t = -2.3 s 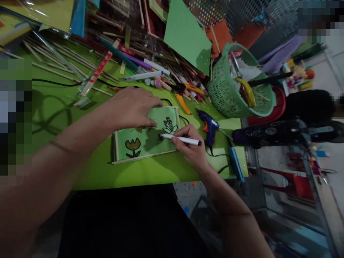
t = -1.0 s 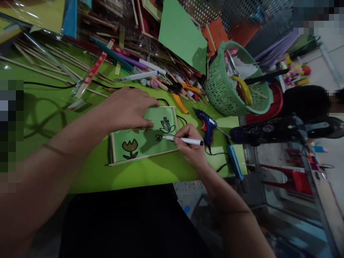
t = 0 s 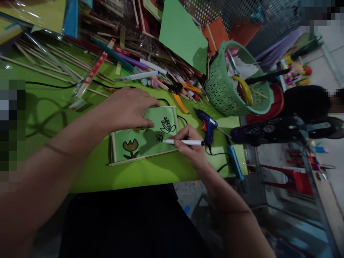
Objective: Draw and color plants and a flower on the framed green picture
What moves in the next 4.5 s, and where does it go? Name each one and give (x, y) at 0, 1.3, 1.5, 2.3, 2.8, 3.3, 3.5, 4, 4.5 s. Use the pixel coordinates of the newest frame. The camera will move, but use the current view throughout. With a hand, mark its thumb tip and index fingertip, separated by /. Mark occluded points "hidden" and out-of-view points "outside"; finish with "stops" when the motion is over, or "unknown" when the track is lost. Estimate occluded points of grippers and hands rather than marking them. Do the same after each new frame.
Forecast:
white marker with black end: (184, 142) (178, 143) (178, 142) (179, 140) (185, 136) (187, 135) (187, 139) (183, 142) (184, 141)
left hand: (155, 122)/(158, 106) (153, 124)/(159, 107) (153, 124)/(158, 107) (154, 124)/(158, 106) (152, 121)/(158, 105) (147, 106)/(143, 106) stops
right hand: (173, 141)/(177, 142) (168, 142)/(173, 143) (168, 141)/(174, 142) (168, 140)/(173, 140) (176, 133)/(180, 135) (178, 136)/(179, 132) (178, 138)/(179, 138) (173, 141)/(179, 143) (175, 140)/(180, 142)

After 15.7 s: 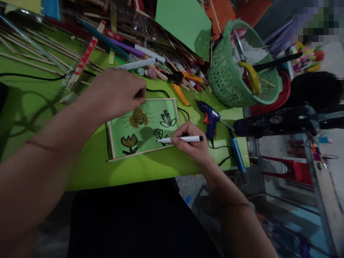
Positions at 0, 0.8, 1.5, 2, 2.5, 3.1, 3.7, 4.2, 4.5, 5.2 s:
white marker with black end: (181, 140) (183, 141) (190, 138) (203, 126) (199, 123) (199, 116) (202, 116) (202, 116) (206, 119) (192, 105)
black marker cap: hidden hidden hidden hidden hidden hidden hidden hidden (137, 71) (153, 87)
green picture with wooden stick frame: (144, 130) (144, 130) (144, 130) (144, 130) (144, 130) (146, 130) (147, 136) (146, 140) stops
left hand: (141, 99)/(139, 98) (141, 99)/(139, 98) (141, 98)/(138, 97) (139, 95)/(134, 97) (140, 100)/(136, 98) (139, 99)/(136, 98) (147, 105)/(147, 104) (133, 84)/(146, 77) (145, 80)/(147, 67) (160, 93)/(152, 83)
right hand: (169, 139)/(175, 140) (172, 139)/(179, 143) (183, 133)/(187, 137) (208, 124)/(202, 121) (208, 122)/(199, 119) (210, 116)/(202, 113) (211, 117)/(201, 110) (209, 115)/(198, 111) (212, 116)/(204, 110) (207, 86)/(200, 98)

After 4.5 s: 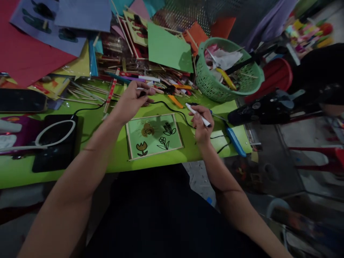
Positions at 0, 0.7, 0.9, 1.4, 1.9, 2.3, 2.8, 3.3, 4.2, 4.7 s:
white marker with black end: (198, 115) (183, 107) (183, 108) (179, 113) (181, 114) (180, 112) (143, 88) stops
black marker cap: (142, 93) (153, 102) (157, 105) (159, 108) (160, 109) (160, 108) (129, 93) (129, 93) (129, 93) hidden
brown marker: hidden hidden hidden hidden (124, 101) (124, 101) (124, 101) (136, 103) (159, 109) (172, 98)
left hand: (147, 98)/(148, 90) (157, 105)/(152, 99) (160, 108)/(156, 103) (164, 111)/(159, 107) (165, 112)/(161, 109) (164, 110)/(161, 107) (118, 89)/(121, 83) (135, 109)/(131, 106) (156, 113)/(159, 112) (151, 111)/(145, 108)
right hand: (195, 113)/(191, 110) (181, 96)/(183, 102) (183, 99)/(185, 104) (175, 105)/(176, 108) (178, 104)/(180, 110) (177, 104)/(179, 107) (184, 101)/(183, 98) (186, 99)/(185, 99) (163, 119)/(160, 113) (177, 106)/(176, 99)

